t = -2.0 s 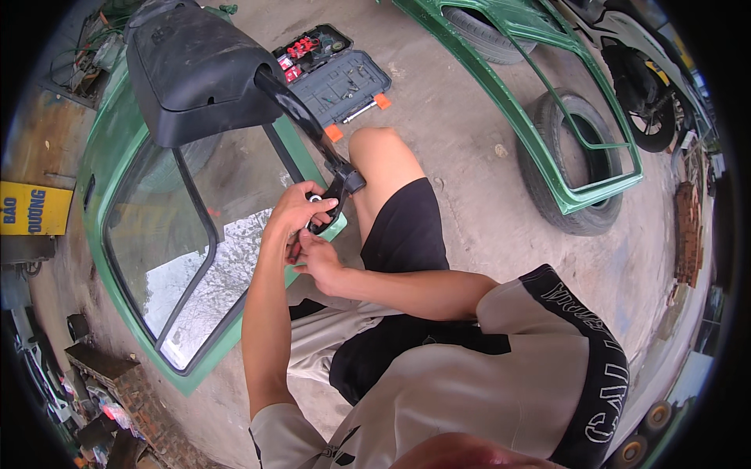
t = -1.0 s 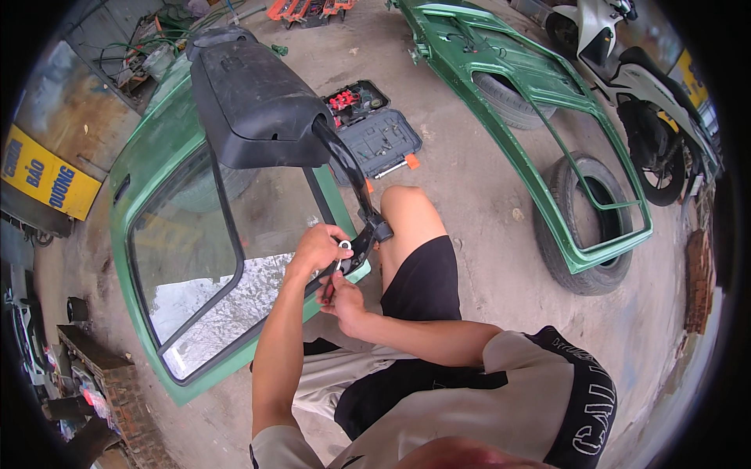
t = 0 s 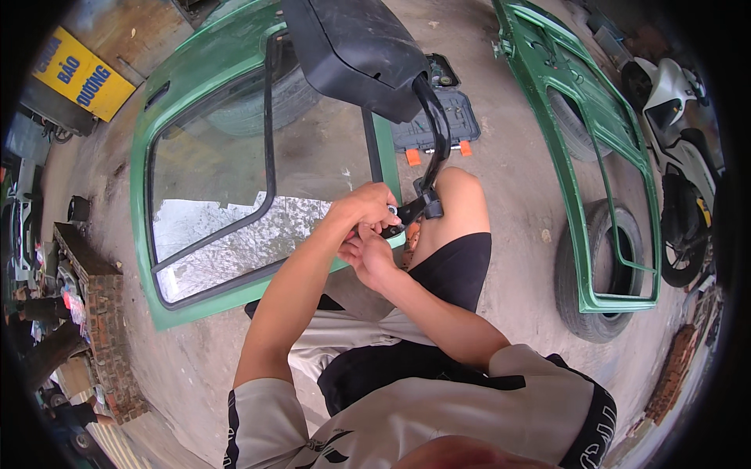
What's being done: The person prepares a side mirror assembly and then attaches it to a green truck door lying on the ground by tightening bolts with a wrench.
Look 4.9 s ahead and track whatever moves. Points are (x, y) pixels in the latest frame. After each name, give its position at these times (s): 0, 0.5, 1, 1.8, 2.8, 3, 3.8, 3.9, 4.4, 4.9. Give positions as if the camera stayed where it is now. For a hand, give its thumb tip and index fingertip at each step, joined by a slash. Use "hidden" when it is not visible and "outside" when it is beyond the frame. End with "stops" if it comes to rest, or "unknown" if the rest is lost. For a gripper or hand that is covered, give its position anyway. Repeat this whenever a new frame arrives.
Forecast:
ratchet wrench with red and black handle: (371, 226) (399, 211) (385, 227) (401, 226) (405, 231) (400, 236) (408, 236) (405, 237) (386, 232) (371, 213)
left hand: (396, 221)/(392, 213) (402, 222)/(391, 221) (412, 220)/(397, 220) (409, 210)/(400, 195) (410, 205)/(400, 196) (411, 205)/(402, 196) (413, 212)/(401, 203) (414, 213)/(402, 204) (411, 214)/(402, 199) (405, 213)/(405, 196)
right hand: (367, 221)/(351, 229) (365, 208)/(350, 213) (376, 223)/(364, 231) (407, 226)/(397, 243) (410, 227)/(395, 244) (402, 228)/(390, 245) (411, 236)/(398, 245) (409, 235)/(395, 243) (383, 220)/(369, 226) (371, 213)/(356, 212)

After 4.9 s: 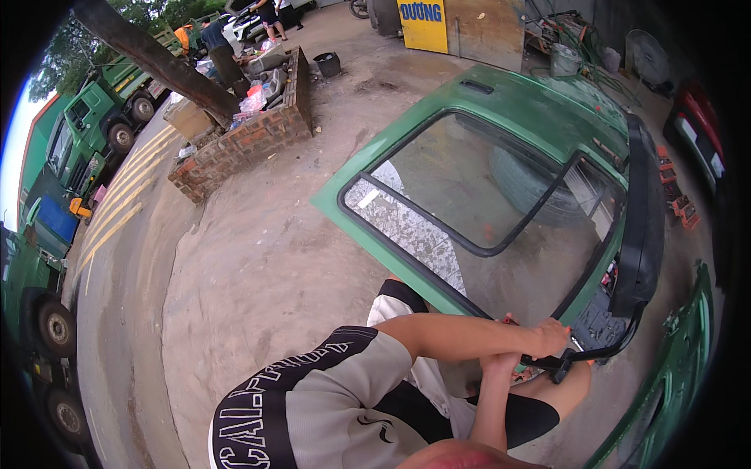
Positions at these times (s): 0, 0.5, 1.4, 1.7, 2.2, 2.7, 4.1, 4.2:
ratchet wrench with red and black handle: (523, 332) (510, 363) (509, 334) (521, 316) (509, 366) (507, 363) hidden hidden
left hand: (535, 355)/(547, 346) (539, 356)/(535, 338) (534, 348)/(538, 333) (532, 344)/(539, 336) (534, 359)/(531, 353) (530, 360)/(533, 355) (537, 358)/(533, 346) (539, 355)/(532, 343)
right hand: (526, 332)/(519, 321) (514, 361)/(498, 358) (500, 330)/(488, 325) (510, 320)/(504, 312) (506, 364)/(502, 359) (488, 356)/(489, 346) (581, 362)/(575, 363) (587, 361)/(581, 361)

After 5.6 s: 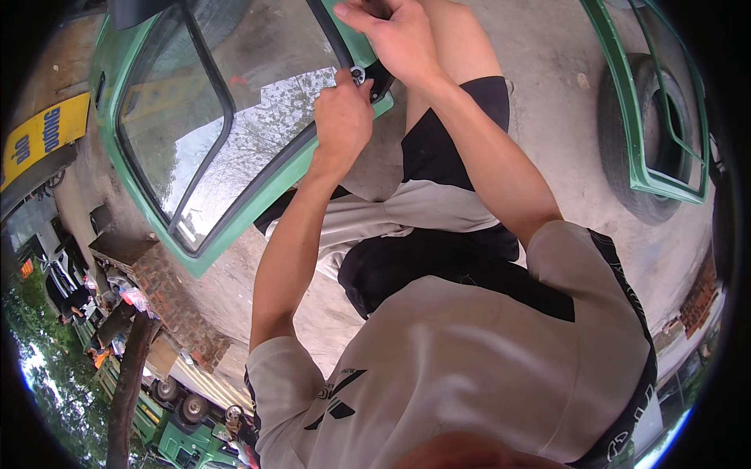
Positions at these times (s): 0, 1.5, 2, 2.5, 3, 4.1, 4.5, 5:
ratchet wrench with red and black handle: (347, 84) (356, 87) (321, 83) (354, 83) (318, 69) (315, 64) (315, 69) (314, 75)
left hand: (370, 84)/(351, 77) (372, 82)/(350, 78) (362, 81)/(361, 63) (378, 77)/(358, 71) (355, 81)/(358, 63) (347, 84)/(353, 64) (357, 83)/(341, 73) (347, 84)/(341, 73)
right hand: (344, 7)/(358, 18) (680, 198)/outside unknown

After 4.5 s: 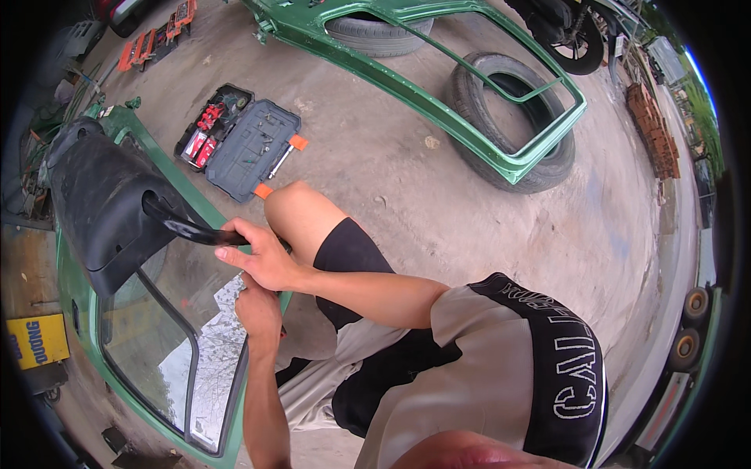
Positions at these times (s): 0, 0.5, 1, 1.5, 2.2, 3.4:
ratchet wrench with red and black handle: (231, 284) (233, 288) (230, 281) (227, 274) (245, 305) (270, 306)
left hand: (264, 280)/(251, 278) (258, 284)/(250, 278) (262, 284)/(250, 281) (250, 288)/(251, 274) (266, 284)/(259, 274) (257, 265)/(248, 271)

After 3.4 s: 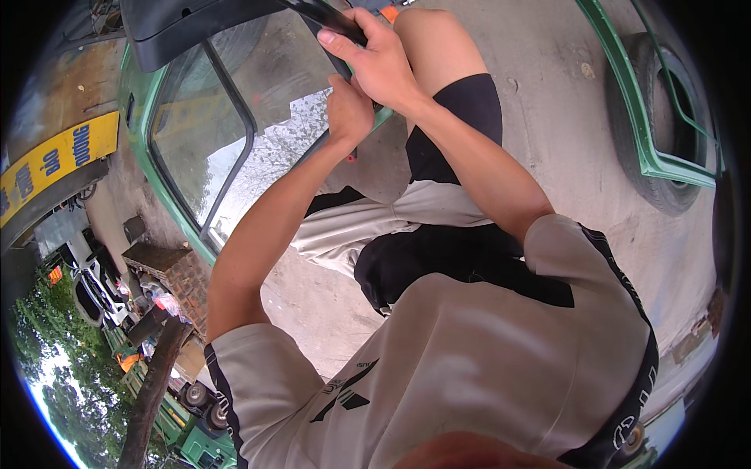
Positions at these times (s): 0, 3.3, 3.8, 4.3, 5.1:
ratchet wrench with red and black handle: (351, 127) (345, 115) (346, 111) (351, 95) (340, 102)
left hand: (356, 78)/(342, 82) (370, 72)/(360, 77) (373, 69)/(361, 75) (372, 77)/(356, 77) (367, 103)/(357, 92)

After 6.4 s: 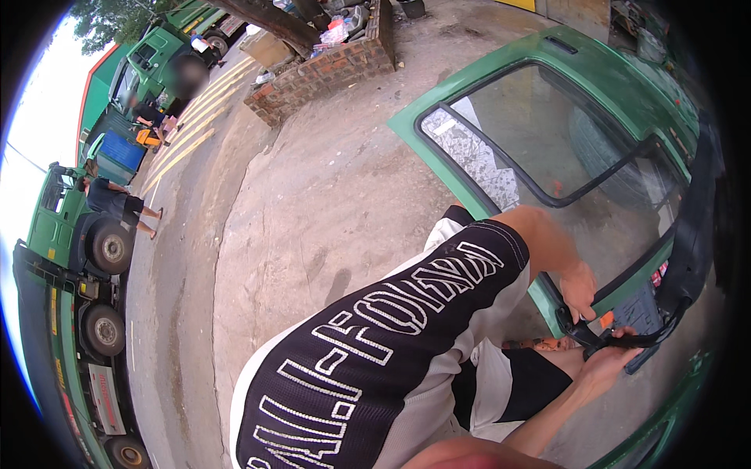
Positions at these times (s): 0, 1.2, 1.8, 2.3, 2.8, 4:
ratchet wrench with red and black handle: (575, 295) (569, 303) (565, 311) (542, 307) (549, 291) (572, 290)
left hand: (574, 322)/(583, 309) (581, 322)/(586, 304) (576, 330)/(573, 311) (573, 315)/(564, 300) (571, 315)/(568, 299) (565, 314)/(576, 294)
right hand: (641, 346)/(628, 330) (639, 355)/(628, 338) (634, 354)/(619, 333) (628, 335)/(611, 317) (632, 327)/(615, 309) (633, 337)/(615, 315)

